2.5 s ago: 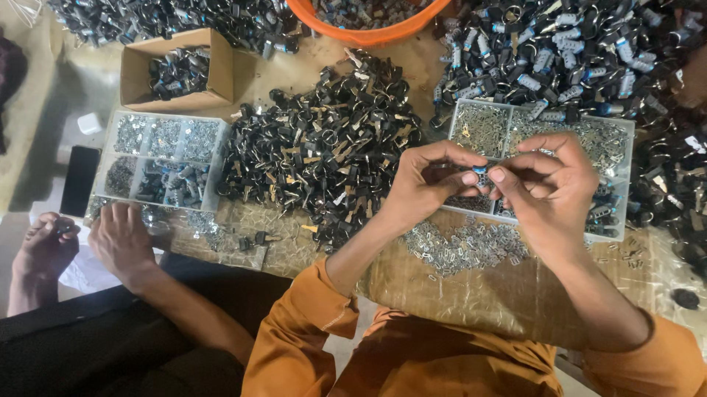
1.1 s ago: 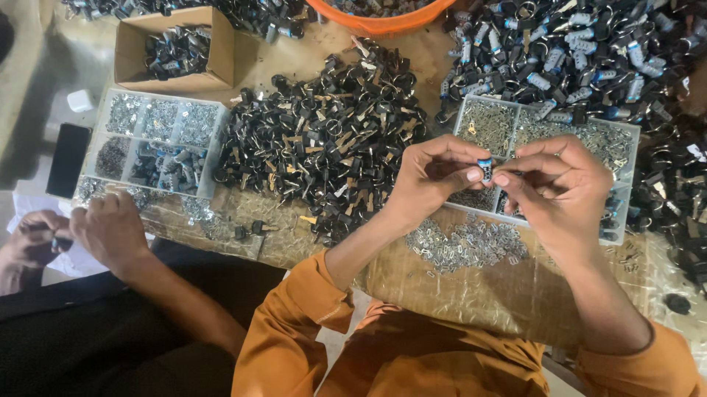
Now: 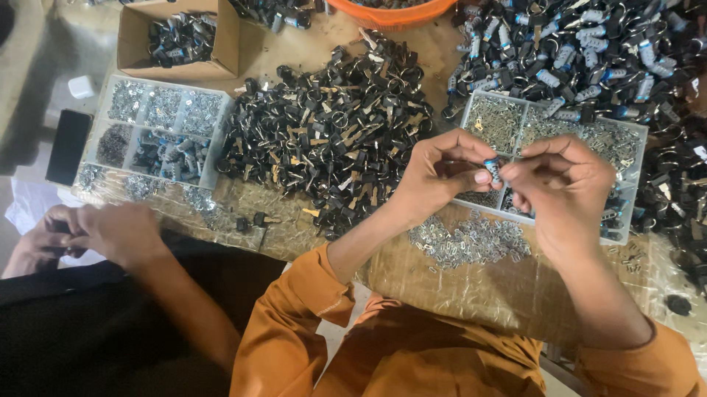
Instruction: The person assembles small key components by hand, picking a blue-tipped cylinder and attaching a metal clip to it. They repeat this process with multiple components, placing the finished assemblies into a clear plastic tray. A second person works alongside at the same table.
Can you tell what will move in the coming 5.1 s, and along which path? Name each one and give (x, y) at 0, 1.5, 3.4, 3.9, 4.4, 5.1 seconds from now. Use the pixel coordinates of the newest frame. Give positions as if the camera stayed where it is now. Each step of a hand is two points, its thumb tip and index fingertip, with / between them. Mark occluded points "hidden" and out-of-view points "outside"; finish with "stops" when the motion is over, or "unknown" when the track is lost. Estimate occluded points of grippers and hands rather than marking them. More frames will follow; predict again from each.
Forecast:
blue-tipped lock cylinder: (493, 171) (493, 174) (449, 124) (420, 244) (365, 313) (394, 305)
left hand: (486, 179)/(491, 157) (489, 174)/(498, 164) (447, 135)/(449, 111) (413, 240)/(410, 231) (359, 306)/(358, 296) (391, 303)/(386, 294)
right hand: (514, 163)/(522, 158) (503, 168)/(508, 166) (550, 205)/(586, 179) unknown

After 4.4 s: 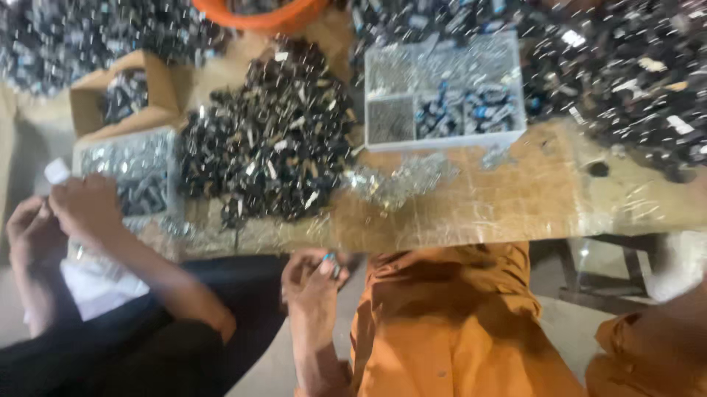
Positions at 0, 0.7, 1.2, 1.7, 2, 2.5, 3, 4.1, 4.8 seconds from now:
blue-tipped lock cylinder: (333, 265) (354, 249) (350, 249) (350, 247) (352, 248) (352, 239) (346, 240) (462, 266) (479, 306)
black-headed keys on a ring: hidden (679, 158) (551, 186) stops
left hand: (325, 259)/(323, 253) (351, 248)/(346, 243) (348, 247)/(345, 240) (345, 247)/(340, 238) (347, 247)/(343, 240) (346, 238)/(341, 225) (342, 240)/(338, 233) (454, 262)/(460, 254) (472, 289)/(478, 280)

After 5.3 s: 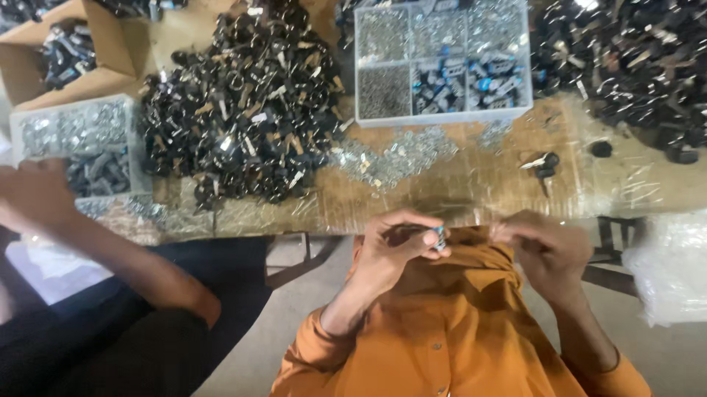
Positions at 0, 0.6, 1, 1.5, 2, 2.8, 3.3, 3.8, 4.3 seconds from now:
blue-tipped lock cylinder: (440, 237) (419, 285) (344, 249) (415, 239) (418, 280) (409, 230) (422, 232) (400, 234) (425, 219)
left hand: (431, 236)/(437, 226) (414, 278)/(417, 269) (336, 245)/(339, 234) (407, 241)/(412, 225) (415, 278)/(415, 266) (404, 233)/(406, 217) (421, 230)/(422, 217) (399, 230)/(396, 223) (421, 226)/(423, 204)
right hand: (500, 231)/(499, 223) (431, 258)/(438, 237) (397, 242)/(382, 236) (440, 233)/(432, 228) (423, 266)/(433, 244) (444, 231)/(438, 226) (440, 231)/(433, 228) (437, 225)/(441, 202) (449, 218)/(442, 210)

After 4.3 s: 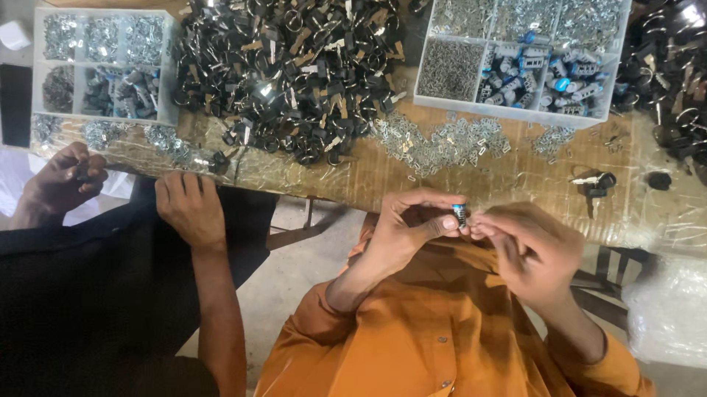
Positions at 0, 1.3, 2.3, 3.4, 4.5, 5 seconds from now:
blue-tipped lock cylinder: (460, 215) (468, 216) (449, 233) (474, 221) (454, 213) (479, 233)
black-headed keys on a ring: (595, 185) (595, 185) (595, 185) (595, 185) (613, 186) (541, 234)
left hand: (453, 222)/(461, 199) (463, 222)/(468, 200) (441, 232)/(451, 221) (465, 230)/(474, 207) (448, 218)/(453, 201) (469, 233)/(477, 224)
right hand: (487, 219)/(484, 210) (482, 218)/(483, 214) (504, 221)/(559, 183) (504, 232)/(507, 228) (605, 196)/(631, 182) (537, 240)/(551, 242)

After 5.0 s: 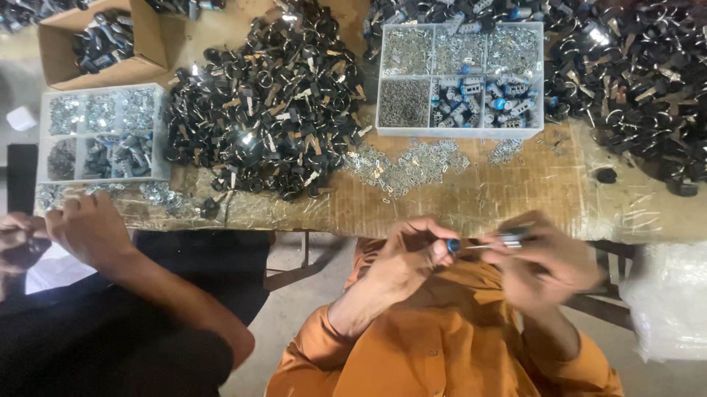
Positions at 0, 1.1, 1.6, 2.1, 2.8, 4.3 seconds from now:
blue-tipped lock cylinder: hidden hidden hidden (406, 55) (411, 77) (427, 84)
left hand: (443, 247)/(449, 238) (431, 209)/(436, 199) (444, 99)/(444, 92) (412, 54)/(422, 53) (408, 84)/(412, 62) (423, 92)/(425, 74)
right hand: (502, 245)/(513, 245) (508, 201)/(502, 170) (496, 215)/(489, 192) (435, 111)/(427, 97) (439, 88)/(436, 79) (438, 95)/(439, 89)

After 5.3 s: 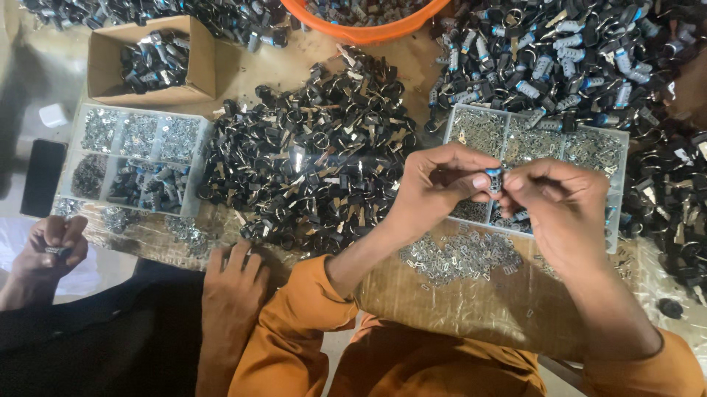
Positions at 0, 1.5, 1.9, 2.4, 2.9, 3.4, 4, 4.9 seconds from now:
blue-tipped lock cylinder: (494, 181) (499, 182) (497, 183) (497, 182) (498, 185) (494, 177) (484, 170) (493, 181)
right hand: (507, 182)/(505, 179) (515, 183)/(541, 157) (515, 179)/(536, 164) (517, 179)/(536, 164) (512, 181)/(530, 170) (481, 201)/(483, 186) (520, 173)/(525, 168) (513, 180)/(531, 172)

